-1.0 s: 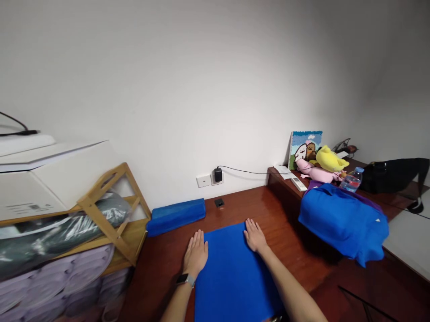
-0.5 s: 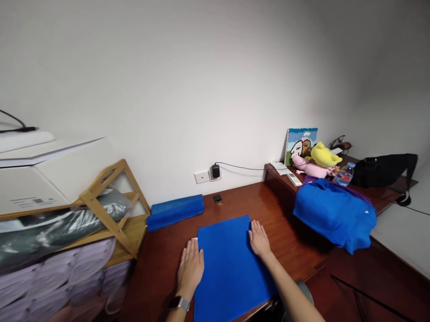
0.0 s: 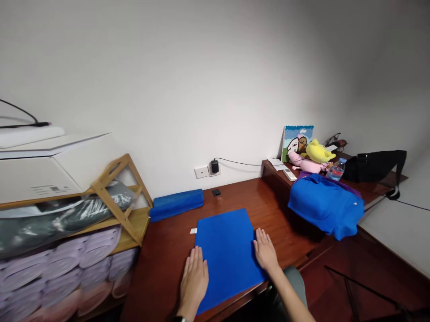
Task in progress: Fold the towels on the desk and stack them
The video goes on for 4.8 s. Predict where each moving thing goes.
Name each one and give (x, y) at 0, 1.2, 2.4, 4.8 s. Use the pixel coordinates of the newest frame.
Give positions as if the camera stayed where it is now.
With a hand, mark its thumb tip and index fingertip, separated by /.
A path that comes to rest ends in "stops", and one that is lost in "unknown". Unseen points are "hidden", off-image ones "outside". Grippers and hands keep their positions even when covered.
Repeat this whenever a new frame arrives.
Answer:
left hand: (205, 262)/(202, 246) (222, 259)/(223, 244) (202, 250)/(199, 238) unknown
right hand: (252, 242)/(253, 231) (230, 253)/(229, 240) (242, 233)/(243, 224) (269, 267)/(268, 266)

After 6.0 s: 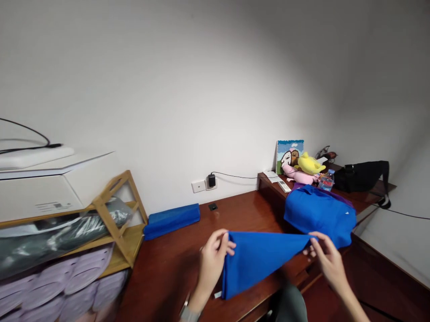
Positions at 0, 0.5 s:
blue towel: (256, 257) (318, 204)
left hand: (227, 234)/(228, 233) (286, 177)/(286, 171)
right hand: (311, 239)/(308, 234) (351, 182)/(349, 182)

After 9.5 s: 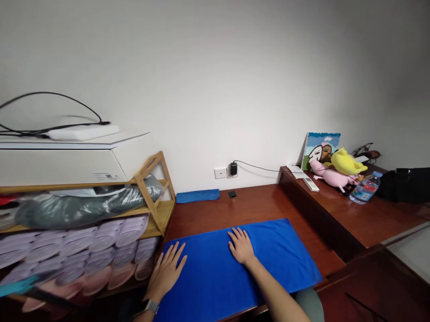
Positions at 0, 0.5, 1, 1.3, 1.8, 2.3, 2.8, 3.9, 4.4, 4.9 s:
left hand: (183, 257)/(183, 244) (193, 251)/(191, 238) (191, 246)/(186, 234) (190, 246)/(184, 234) (191, 246)/(184, 234) (189, 245)/(185, 233) (186, 246)/(182, 234) (194, 246)/(194, 234) (183, 250)/(180, 237) (200, 242)/(200, 230)
right hand: (229, 241)/(227, 231) (229, 237)/(230, 226) (277, 225)/(280, 217) (277, 224)/(280, 217) (238, 234)/(240, 223) (281, 226)/(284, 219) (197, 247)/(201, 234) (203, 246)/(204, 233) (272, 225)/(274, 217) (224, 233)/(225, 222)

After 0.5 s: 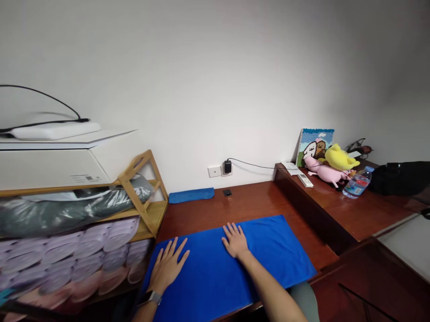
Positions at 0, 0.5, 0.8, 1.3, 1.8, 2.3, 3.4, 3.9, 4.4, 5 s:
left hand: (187, 253)/(185, 239) (185, 248)/(180, 236) (184, 248)/(178, 236) (185, 248)/(178, 235) (183, 246)/(179, 235) (180, 248)/(176, 236) (188, 247)/(188, 235) (177, 252)/(174, 239) (194, 243)/(195, 231) (175, 247)/(171, 235)
right hand: (224, 237)/(225, 225) (272, 222)/(276, 214) (273, 222)/(276, 214) (233, 233)/(235, 222) (277, 223)/(280, 215) (191, 249)/(195, 235) (198, 247)/(199, 234) (267, 222)/(270, 214) (219, 233)/(220, 222) (269, 221)/(271, 213)

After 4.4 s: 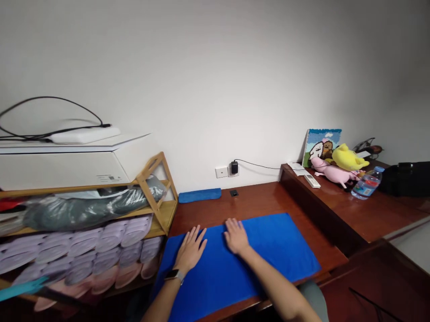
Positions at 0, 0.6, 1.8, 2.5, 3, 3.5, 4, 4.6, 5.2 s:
left hand: (203, 241)/(203, 229) (185, 245)/(181, 233) (192, 279)/(192, 262) (192, 265)/(189, 249) (185, 250)/(183, 237) (185, 250)/(181, 237) (187, 244)/(185, 233) stops
right hand: (227, 232)/(228, 221) (275, 221)/(277, 213) (305, 248)/(310, 239) (279, 237)/(282, 227) (254, 226)/(254, 217) (282, 219)/(284, 212) (225, 234)/(225, 223) (282, 221)/(284, 213) (211, 240)/(212, 228)

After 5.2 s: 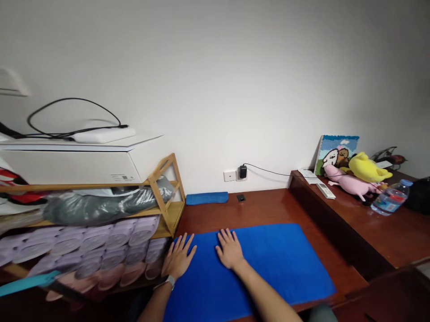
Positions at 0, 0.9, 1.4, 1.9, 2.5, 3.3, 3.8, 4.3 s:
blue towel: (246, 268) (246, 268) (242, 267) (249, 271) (198, 297) (188, 291) (184, 287) (159, 308)
right hand: (217, 246)/(219, 233) (292, 227)/(295, 220) (299, 223)/(298, 222) (300, 221)/(299, 223) (196, 228)/(194, 231) (184, 240)/(180, 240) (177, 245)/(169, 248) (187, 222)/(185, 223)

